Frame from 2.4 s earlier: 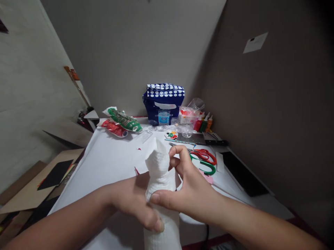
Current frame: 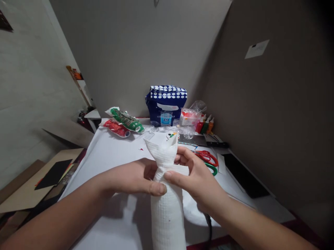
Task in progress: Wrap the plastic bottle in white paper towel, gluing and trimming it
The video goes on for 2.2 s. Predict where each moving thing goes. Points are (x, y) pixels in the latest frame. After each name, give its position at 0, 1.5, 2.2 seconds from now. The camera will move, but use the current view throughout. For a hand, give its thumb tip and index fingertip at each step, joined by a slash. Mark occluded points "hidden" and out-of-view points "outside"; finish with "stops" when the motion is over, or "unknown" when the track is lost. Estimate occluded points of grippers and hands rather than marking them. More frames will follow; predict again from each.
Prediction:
plastic bottle wrapped in white paper towel: (167, 206) (169, 208) (170, 216)
left hand: (170, 193)/(186, 169) (169, 184)/(177, 168) (171, 214)/(186, 204)
right hand: (163, 173)/(168, 151) (178, 178)/(187, 185) (210, 247)/(199, 243)

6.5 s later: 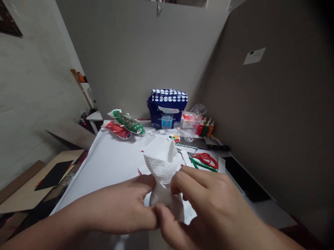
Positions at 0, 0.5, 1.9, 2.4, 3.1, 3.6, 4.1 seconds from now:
plastic bottle wrapped in white paper towel: (166, 207) (168, 207) (169, 206) (165, 209) (155, 212) (159, 210) (162, 208)
pink hot glue gun: (198, 190) (200, 197) (200, 197) (200, 197) (200, 197) (200, 197) (198, 183)
left hand: (165, 214)/(182, 200) (185, 234)/(199, 188) (180, 211)/(194, 192) (169, 202)/(185, 199) (152, 169)/(157, 182) (156, 176)/(169, 183) (161, 169)/(168, 167)
right hand: (167, 199)/(179, 205) (178, 191)/(188, 204) (174, 171)/(186, 165) (176, 182)/(179, 185) (162, 208)/(153, 199) (188, 228)/(181, 233) (199, 195)/(206, 203)

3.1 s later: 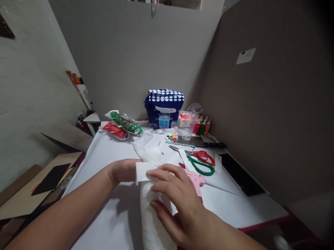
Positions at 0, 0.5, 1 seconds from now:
plastic bottle wrapped in white paper towel: (154, 207) (157, 204) (160, 204)
left hand: (150, 167)/(155, 180) (153, 172)/(167, 179) (159, 167)/(166, 165)
right hand: (160, 203)/(152, 195) (185, 220)/(178, 225) (196, 192)/(204, 199)

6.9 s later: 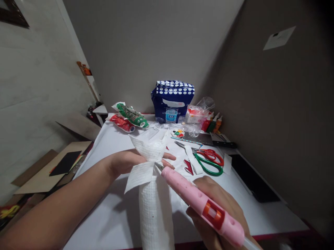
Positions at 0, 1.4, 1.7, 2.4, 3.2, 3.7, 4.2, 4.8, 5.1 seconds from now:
plastic bottle wrapped in white paper towel: hidden (159, 202) (156, 202) (159, 207) (158, 207) (157, 207) (156, 210) stops
pink hot glue gun: (201, 205) (217, 188) stops
right hand: (193, 207)/(189, 195) (203, 199)/(201, 190) (137, 217)/(145, 160) (181, 182)/(187, 168) (172, 175)/(183, 166) (167, 169)/(180, 161) (152, 181)/(176, 151) (162, 180)/(179, 159) (162, 179)/(175, 160)

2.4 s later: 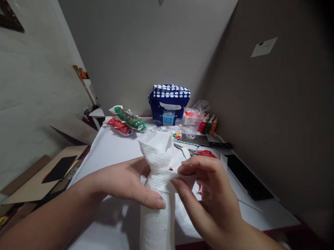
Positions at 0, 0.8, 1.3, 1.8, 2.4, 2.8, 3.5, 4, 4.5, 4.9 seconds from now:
plastic bottle wrapped in white paper towel: (158, 207) (157, 207) (156, 207) (155, 210) (155, 212) (156, 211) (162, 212) (161, 197) (127, 147) (123, 128)
right hand: (179, 182)/(184, 168) (170, 176)/(180, 166) (165, 171)/(177, 162) (150, 182)/(173, 153) (161, 180)/(177, 161) (161, 180)/(173, 161) (192, 161)/(183, 155) (183, 155)/(186, 151) (184, 152)/(183, 153) (175, 164)/(176, 173)

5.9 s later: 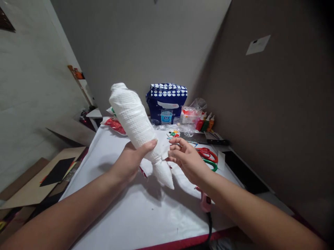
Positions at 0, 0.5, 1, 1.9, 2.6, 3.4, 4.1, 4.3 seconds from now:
plastic bottle wrapped in white paper towel: (137, 127) (139, 126) (161, 128) (148, 135) (139, 130) (136, 128) (126, 121) (126, 121)
red-handled scissors: (205, 153) (205, 153) (205, 153) (205, 153) (205, 153) (205, 153) (211, 142) (201, 164)
left hand: (157, 140)/(157, 137) (156, 139)/(158, 136) (144, 129)/(142, 140) (150, 156)/(162, 142) (162, 148)/(159, 138) (161, 153)/(161, 140) (152, 149)/(154, 131) (145, 146)/(152, 129)
right hand: (169, 151)/(171, 142) (153, 161)/(157, 146) (173, 149)/(170, 158) (167, 163)/(164, 162) (165, 156)/(162, 160) (179, 144)/(179, 149) (207, 143)/(209, 148) (200, 163)/(206, 172)

